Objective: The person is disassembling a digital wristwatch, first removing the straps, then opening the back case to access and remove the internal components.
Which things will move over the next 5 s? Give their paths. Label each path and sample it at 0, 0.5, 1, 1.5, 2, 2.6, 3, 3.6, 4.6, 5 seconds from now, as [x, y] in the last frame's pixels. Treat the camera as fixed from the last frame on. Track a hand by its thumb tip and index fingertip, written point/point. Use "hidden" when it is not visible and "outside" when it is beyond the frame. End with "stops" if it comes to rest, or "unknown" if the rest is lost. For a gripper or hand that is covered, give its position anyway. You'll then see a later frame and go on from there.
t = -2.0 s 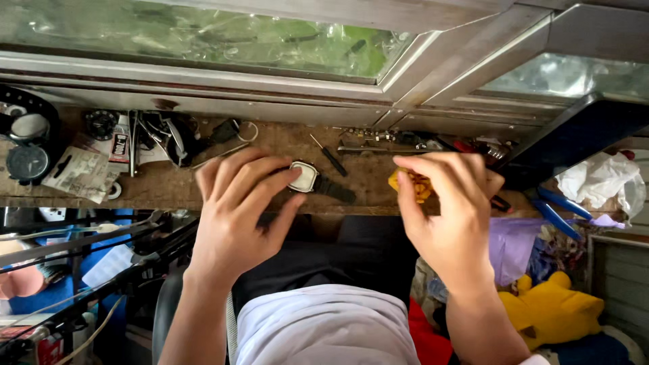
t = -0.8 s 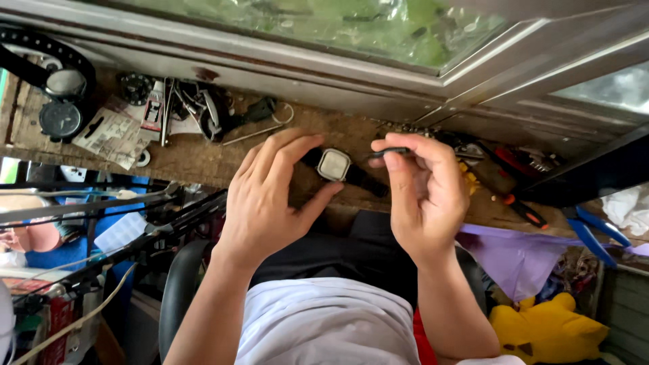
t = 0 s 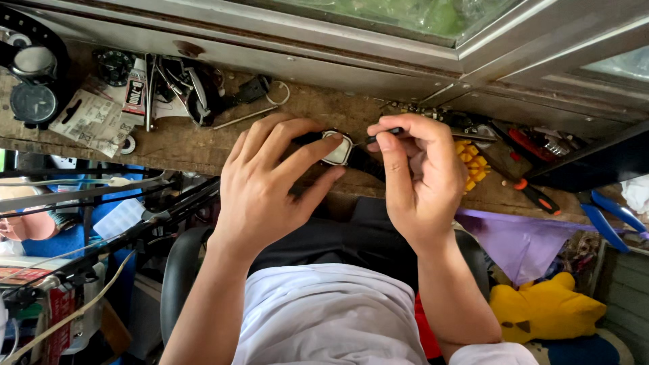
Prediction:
small black precision screwdriver: [377, 137] [368, 139] [364, 143] [370, 144] hidden hidden hidden [388, 144] [376, 134] [419, 140]
left hand: [342, 161]/[337, 142] [342, 161]/[338, 145] [341, 162]/[338, 144] [342, 162]/[337, 144] [347, 163]/[344, 146] [346, 162]/[339, 144] [345, 162]/[341, 142] [344, 161]/[340, 143] [344, 164]/[344, 131] [343, 164]/[343, 131]
right hand: [389, 136]/[393, 123] [379, 136]/[372, 126] [364, 143]/[375, 129] [360, 154]/[391, 138] [369, 140]/[388, 137] [386, 144]/[390, 139] [393, 140]/[393, 139] [369, 151]/[390, 138] [378, 140]/[383, 113] [413, 144]/[413, 120]

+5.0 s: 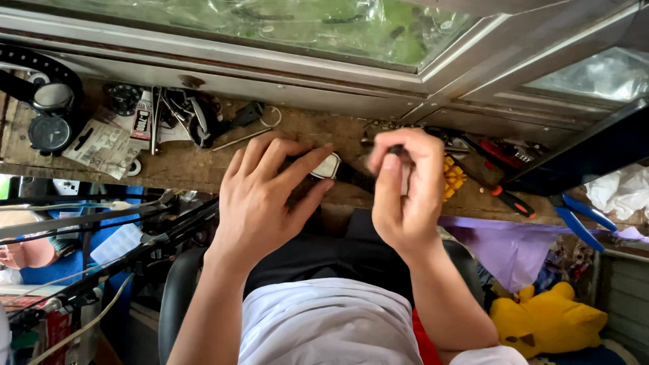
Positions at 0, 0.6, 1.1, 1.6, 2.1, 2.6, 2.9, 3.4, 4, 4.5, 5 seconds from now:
black digital wristwatch with silver back: [324, 165] [325, 166] [329, 164] [336, 169] [337, 164] [338, 161] [337, 162] [338, 163] [328, 160] stops
small black precision screwdriver: [393, 151] [362, 169] hidden hidden hidden hidden hidden [411, 154] [359, 159] [356, 162] hidden
left hand: [330, 177]/[330, 147] [333, 179]/[332, 149] [334, 176]/[333, 147] [331, 189]/[334, 160] unknown
right hand: [390, 156]/[389, 135] [343, 163]/[351, 161] [344, 177]/[350, 164] [346, 171]/[352, 169] [575, 304]/[622, 316] [556, 275]/[601, 283] [353, 153]/[354, 146] [408, 161]/[381, 136] [359, 165]/[373, 153] [352, 169]/[370, 157] [345, 172]/[353, 161]

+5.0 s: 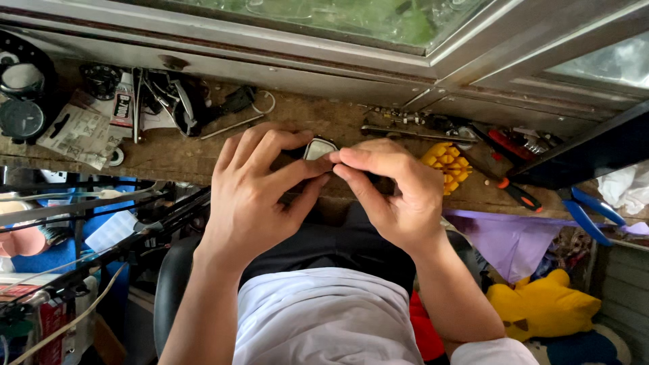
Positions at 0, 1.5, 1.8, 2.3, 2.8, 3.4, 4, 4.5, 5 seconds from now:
black digital wristwatch with silver back: [320, 153] [323, 153] [324, 154] [324, 155] [323, 153] [319, 153] [321, 155] [320, 154] [319, 167]
left hand: [325, 170]/[328, 167] [321, 172]/[323, 172] [330, 170]/[328, 169] [327, 168]/[327, 170] [326, 169]/[330, 165] [329, 171]/[325, 170] [325, 172]/[330, 164] [323, 173]/[324, 169] [312, 183]/[328, 165]
right hand: [338, 167]/[347, 155] [335, 178]/[341, 163] [355, 163]/[357, 145] [355, 162]/[349, 151] [359, 161]/[355, 156] [334, 166]/[342, 156] [344, 174]/[349, 161] [337, 176]/[342, 167] [355, 152]/[355, 141]

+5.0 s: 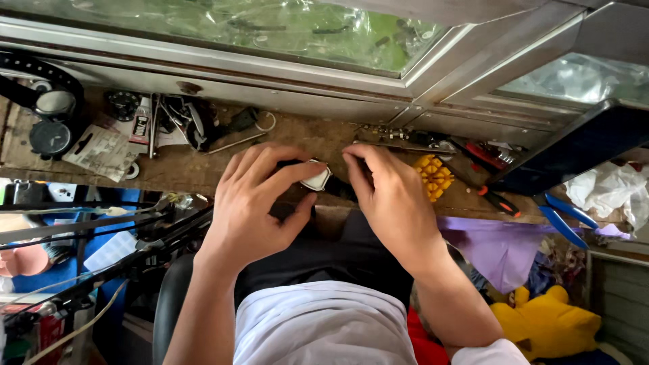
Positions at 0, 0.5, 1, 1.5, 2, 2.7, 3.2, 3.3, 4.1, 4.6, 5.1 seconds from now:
black digital wristwatch with silver back: [315, 175] [316, 176] [324, 179] [303, 180] [307, 187] [304, 175] [308, 168] stops
small black precision screwdriver: hidden hidden hidden hidden hidden hidden [371, 136] [382, 138] [334, 137] [322, 146] [323, 145]
left hand: [310, 190]/[323, 173] [314, 205]/[286, 174] [321, 209]/[305, 175] [311, 194]/[288, 167] [319, 201]/[291, 173] [314, 189]/[293, 156] [313, 181]/[299, 151] [314, 181]/[310, 160] [313, 179]/[310, 161] stops
right hand: [347, 164]/[347, 154] [332, 199]/[341, 177] [327, 210]/[346, 198] [324, 218]/[323, 196] [308, 173]/[316, 172] [308, 147]/[321, 147] [359, 150]/[346, 130] [383, 149]/[357, 131] [331, 142]/[336, 125] [314, 159]/[332, 137] [333, 144]/[335, 132]

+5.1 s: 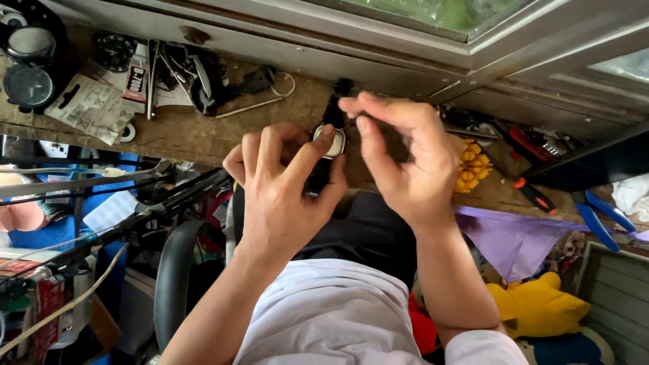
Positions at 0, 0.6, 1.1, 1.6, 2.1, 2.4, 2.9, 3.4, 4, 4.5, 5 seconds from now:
small black precision screwdriver: [355, 118] [358, 108] [355, 114] [354, 118] [354, 118] [358, 109] [362, 105] hidden hidden hidden hidden
right hand: [367, 117]/[371, 103] [360, 110]/[361, 76] [359, 113]/[350, 94] [369, 109]/[359, 98] [368, 111]/[356, 99] [360, 109]/[370, 80] [367, 114]/[363, 86] [341, 119]/[354, 125] [347, 136]/[359, 134] [352, 135]/[358, 137] [350, 139]/[351, 132]

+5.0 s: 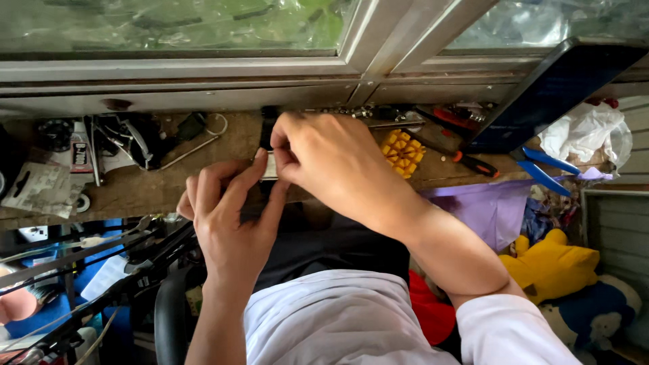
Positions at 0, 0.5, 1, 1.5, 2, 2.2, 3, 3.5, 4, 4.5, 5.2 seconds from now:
black digital wristwatch with silver back: [269, 166] [269, 166] [268, 166] [259, 169] [241, 165] [233, 164] [262, 179] [258, 175] stops
small black precision screwdriver: hidden hidden hidden hidden hidden hidden hidden [321, 153] [292, 151] [292, 153] [286, 156]
left hand: [279, 177]/[267, 156] [283, 177]/[267, 157] [280, 175]/[264, 155] [267, 182]/[245, 158] [244, 186]/[226, 158] [224, 186]/[220, 149] [237, 192]/[265, 167] [279, 186]/[271, 177] [271, 181]/[270, 179] stops
right hand: [286, 157]/[285, 151] [278, 152]/[288, 152] [308, 146]/[307, 146] [298, 137]/[268, 121] [272, 158]/[251, 137] [269, 164]/[249, 139] [286, 204]/[282, 178] [322, 158]/[311, 146] [291, 156]/[295, 139] [291, 158]/[295, 140] [282, 159]/[294, 146]

